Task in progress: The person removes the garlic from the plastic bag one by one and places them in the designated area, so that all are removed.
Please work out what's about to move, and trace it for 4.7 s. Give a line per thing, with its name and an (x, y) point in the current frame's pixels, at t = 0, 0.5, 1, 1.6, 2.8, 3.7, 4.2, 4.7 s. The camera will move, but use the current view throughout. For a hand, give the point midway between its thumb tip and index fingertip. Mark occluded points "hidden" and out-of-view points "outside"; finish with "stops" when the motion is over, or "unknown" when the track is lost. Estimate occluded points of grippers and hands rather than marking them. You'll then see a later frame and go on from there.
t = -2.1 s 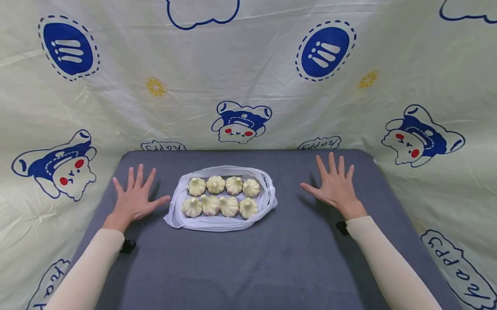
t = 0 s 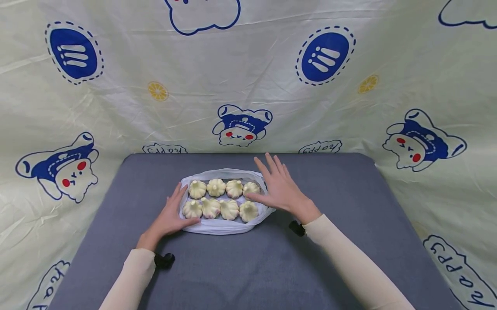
white garlic bulb: (192, 209) (192, 209) (192, 209) (192, 209) (191, 210) (189, 207) (195, 201) (215, 186)

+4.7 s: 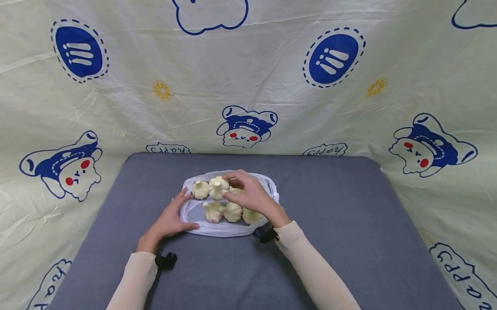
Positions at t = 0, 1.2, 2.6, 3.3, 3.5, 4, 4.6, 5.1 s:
white garlic bulb: (218, 188) (274, 182) (300, 190) (295, 191) stops
right hand: (232, 187) (289, 183) (312, 190) stops

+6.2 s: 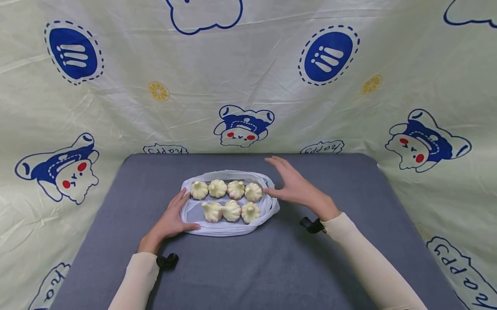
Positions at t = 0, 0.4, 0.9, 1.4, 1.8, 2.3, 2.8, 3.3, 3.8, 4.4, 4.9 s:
white garlic bulb: (213, 212) (213, 212) (213, 212) (213, 212) (212, 211) (211, 211) (210, 211) (205, 212) (203, 213) (204, 209) (208, 203)
right hand: (273, 174) (243, 178) (222, 193) (214, 203) (213, 205) (217, 207) (219, 209) (214, 209) (213, 210) (215, 206) (220, 200)

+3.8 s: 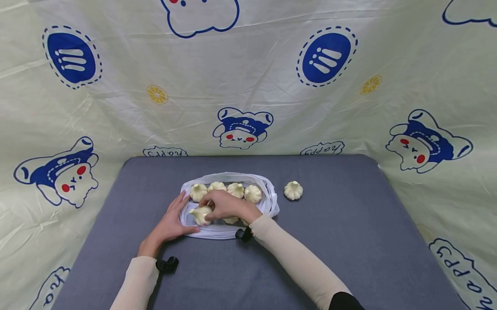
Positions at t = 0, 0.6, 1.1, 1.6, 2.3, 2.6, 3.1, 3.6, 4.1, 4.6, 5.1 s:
white garlic bulb: (202, 215) (203, 212) (207, 205) (220, 202) (248, 197) (258, 194) (288, 184) (314, 182) (315, 186) (314, 190) (313, 191)
right hand: (212, 212) (214, 208) (219, 202) (233, 200) (262, 196) (273, 193) (302, 184) (326, 182) (328, 186) (325, 188) (325, 190)

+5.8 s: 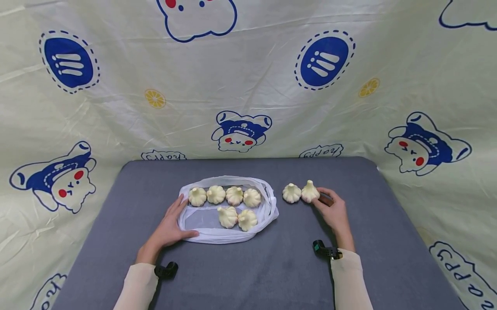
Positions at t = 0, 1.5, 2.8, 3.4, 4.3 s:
right hand: (322, 193) (323, 192) (263, 178) (233, 182) (207, 185)

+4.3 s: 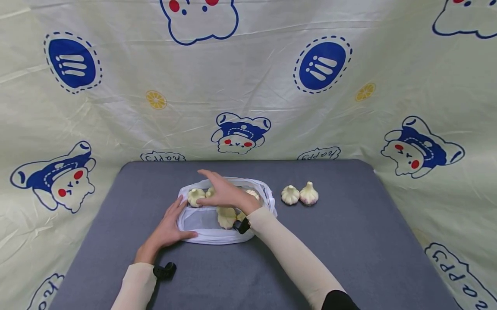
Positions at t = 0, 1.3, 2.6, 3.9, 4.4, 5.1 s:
white garlic bulb: (196, 197) (196, 198) (194, 199) (188, 195) (203, 189) (236, 181)
right hand: (207, 185) (204, 194) (205, 197) (200, 193) (216, 188) (249, 181)

